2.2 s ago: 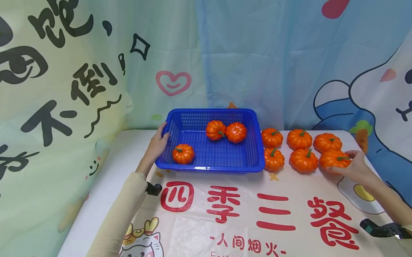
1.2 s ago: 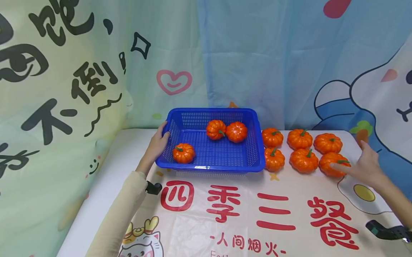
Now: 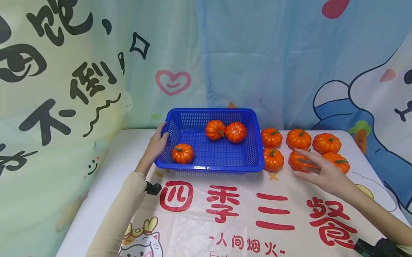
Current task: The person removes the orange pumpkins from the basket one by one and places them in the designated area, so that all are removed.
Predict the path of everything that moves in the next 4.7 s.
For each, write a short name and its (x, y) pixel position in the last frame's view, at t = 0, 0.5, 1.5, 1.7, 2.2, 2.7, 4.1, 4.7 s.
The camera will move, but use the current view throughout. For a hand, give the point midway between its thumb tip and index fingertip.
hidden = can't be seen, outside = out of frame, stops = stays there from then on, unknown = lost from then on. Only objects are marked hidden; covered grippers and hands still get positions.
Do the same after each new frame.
orange pumpkin: (236, 132) (236, 132) (233, 132) (232, 132) (233, 132) (233, 131) (300, 159) (307, 162)
right hand: (296, 160) (265, 150) (234, 131) (234, 131) (234, 130) (234, 130) (303, 155) (309, 158)

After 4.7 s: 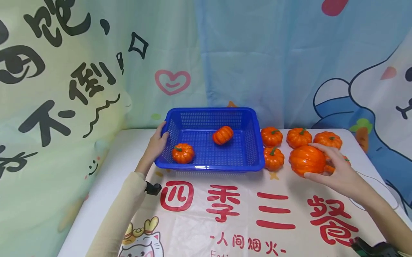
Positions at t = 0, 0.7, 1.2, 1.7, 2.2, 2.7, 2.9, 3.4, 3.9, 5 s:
orange pumpkin: (307, 161) (303, 163) (302, 166) (298, 164) (296, 173) (290, 175) (285, 176) (276, 180) (274, 183) (272, 183)
right hand: (310, 157) (303, 159) (302, 155) (300, 156) (295, 165) (291, 169) (285, 171) (277, 175) (276, 177) (266, 171)

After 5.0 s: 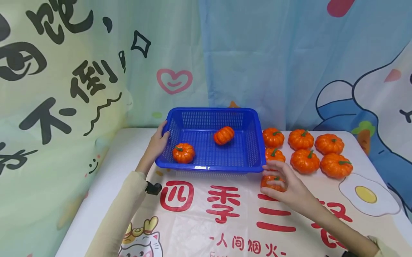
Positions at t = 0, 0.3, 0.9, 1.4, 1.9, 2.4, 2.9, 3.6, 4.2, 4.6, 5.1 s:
orange pumpkin: (224, 136) (224, 136) (224, 136) (224, 136) (224, 136) (221, 133) (216, 132) (222, 137) (216, 130) (223, 140) (259, 145)
right hand: (267, 172) (260, 177) (256, 172) (245, 148) (234, 133) (225, 131) (219, 130) (220, 137) (217, 130) (223, 138) (259, 142)

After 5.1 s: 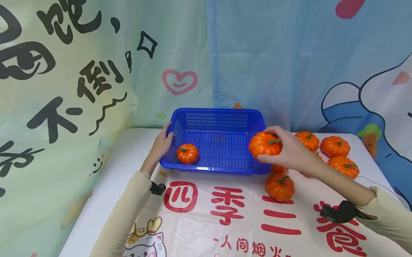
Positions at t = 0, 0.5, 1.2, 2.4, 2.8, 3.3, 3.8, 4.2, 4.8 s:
orange pumpkin: (265, 146) (311, 171) (316, 188) stops
right hand: (265, 144) (307, 165) (311, 182) (308, 175) (296, 178) (269, 186) (242, 196) (227, 199) (211, 190)

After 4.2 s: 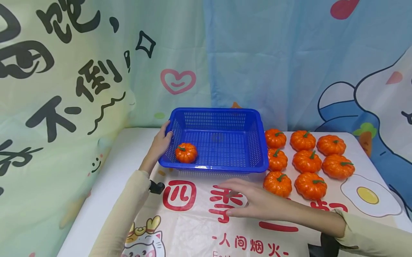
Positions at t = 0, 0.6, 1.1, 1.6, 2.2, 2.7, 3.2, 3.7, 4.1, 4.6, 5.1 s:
orange pumpkin: (186, 153) (186, 153) (186, 153) (186, 153) (186, 153) (186, 153) (194, 145) (249, 191) (286, 210) (342, 193) (348, 195)
right hand: (225, 196) (210, 188) (200, 144) (190, 146) (188, 150) (187, 150) (196, 143) (250, 185) (288, 201) (346, 187) (354, 187)

